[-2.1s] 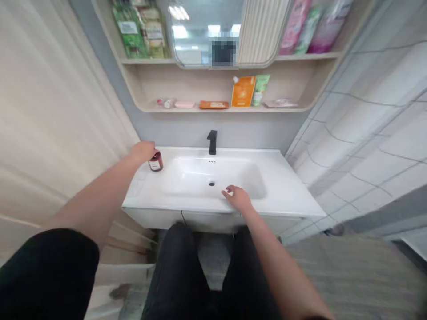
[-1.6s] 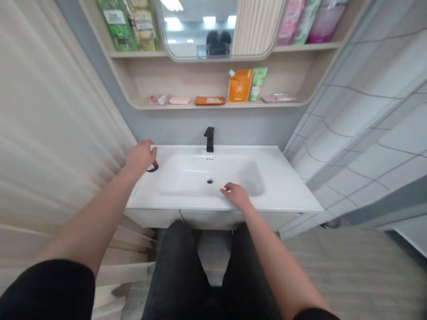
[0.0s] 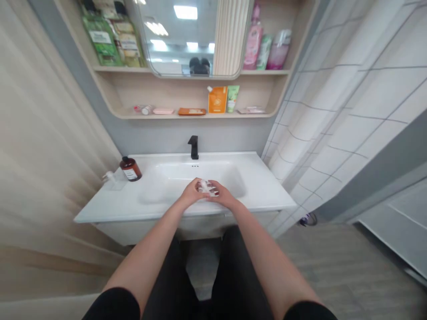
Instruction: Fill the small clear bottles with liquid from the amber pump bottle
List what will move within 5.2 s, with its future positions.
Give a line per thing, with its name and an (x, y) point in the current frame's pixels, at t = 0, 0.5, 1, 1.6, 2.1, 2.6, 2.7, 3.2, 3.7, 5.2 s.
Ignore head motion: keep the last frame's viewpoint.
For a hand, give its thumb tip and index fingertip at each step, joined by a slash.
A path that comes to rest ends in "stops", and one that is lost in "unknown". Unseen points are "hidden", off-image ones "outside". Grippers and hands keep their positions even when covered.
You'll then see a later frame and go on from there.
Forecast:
white pump top: (202, 185) (203, 185) (201, 185) (202, 183) (202, 183) (202, 183) (202, 184) (201, 185) (198, 184) (155, 185)
left hand: (209, 196)/(204, 185) (207, 189)/(206, 178) (207, 189)/(203, 180) (206, 193)/(202, 177) (206, 194)/(202, 176) (206, 195)/(202, 177) (207, 195)/(202, 177) (206, 194)/(203, 174) (202, 183)/(199, 177) (160, 185)/(155, 184)

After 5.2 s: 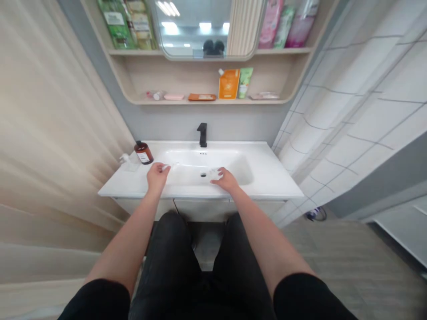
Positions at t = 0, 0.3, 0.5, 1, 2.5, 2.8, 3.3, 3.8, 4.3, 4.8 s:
amber bottle with white label: (144, 153) (144, 153) (144, 153) (144, 153) (144, 153) (144, 153) (144, 153) (147, 151) (195, 163) (215, 176)
small clear bottle: (215, 175) (215, 174) (215, 173) (215, 173) (267, 170) stops
white pump top: (165, 167) (127, 180) (129, 181) (133, 180) (129, 177) stops
black bottle cap: (139, 142) (139, 142) (139, 142) (139, 142) (139, 142) (139, 142) (139, 142) (143, 140) (191, 150) (214, 161)
left hand: (169, 167)/(165, 166) (134, 180)/(129, 178) (131, 184)/(129, 182) (136, 180)/(135, 176) (182, 181)/(182, 181) (182, 180)/(181, 180) (147, 147)/(146, 143) (148, 142)/(142, 144) (190, 154)/(187, 155) (215, 166)/(215, 167)
right hand: (211, 181)/(217, 172) (211, 179)/(219, 171) (211, 178)/(219, 172) (212, 179)/(220, 172) (261, 168)/(272, 164) (212, 179)/(211, 178) (211, 179)/(212, 180) (213, 177)/(212, 178) (207, 178)/(211, 170) (206, 187)/(207, 174)

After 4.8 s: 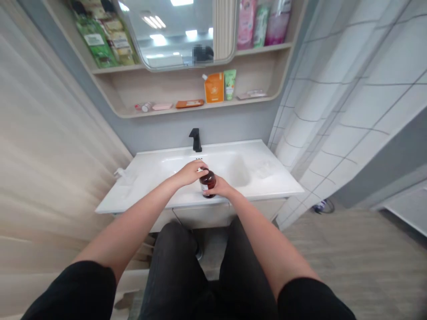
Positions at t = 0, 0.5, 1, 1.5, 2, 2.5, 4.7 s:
black bottle cap: (203, 169) (205, 169) (206, 168) (203, 170) (203, 172) (203, 171) (114, 200)
left hand: (208, 172)/(209, 173) (216, 172)/(208, 169) (215, 172)/(210, 169) (210, 173)/(210, 172) (208, 173)/(210, 172) (208, 173)/(212, 172) (108, 198)/(106, 197)

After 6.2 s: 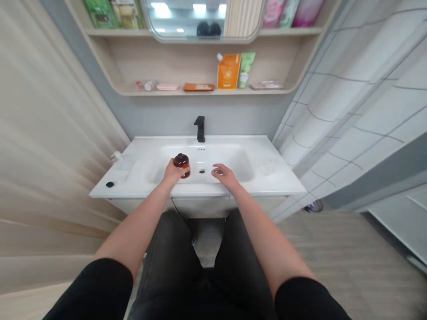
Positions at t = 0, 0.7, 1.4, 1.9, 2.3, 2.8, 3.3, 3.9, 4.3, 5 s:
small clear bottle: (267, 166) (267, 166) (202, 168) stops
left hand: (190, 169)/(181, 162) (190, 168)/(183, 162) (189, 168)/(181, 159) (193, 174)/(187, 161) stops
right hand: (212, 173)/(212, 168) (263, 169)/(283, 158) (203, 174)/(210, 163) (202, 177)/(206, 164) stops

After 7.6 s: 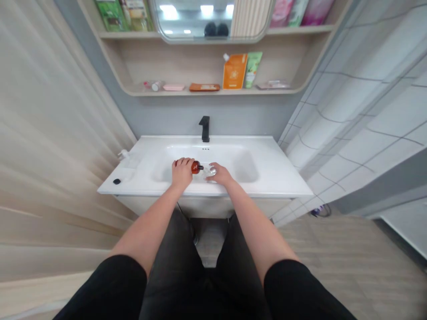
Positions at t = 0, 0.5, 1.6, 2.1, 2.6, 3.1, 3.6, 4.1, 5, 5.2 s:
left hand: (190, 169)/(195, 161) (190, 169)/(195, 160) (190, 169)/(196, 160) (190, 169)/(196, 160) (190, 168)/(196, 160) (190, 168)/(196, 160) (190, 169)/(196, 160) (191, 170)/(197, 160) (199, 173)/(191, 162) (199, 173)/(192, 163)

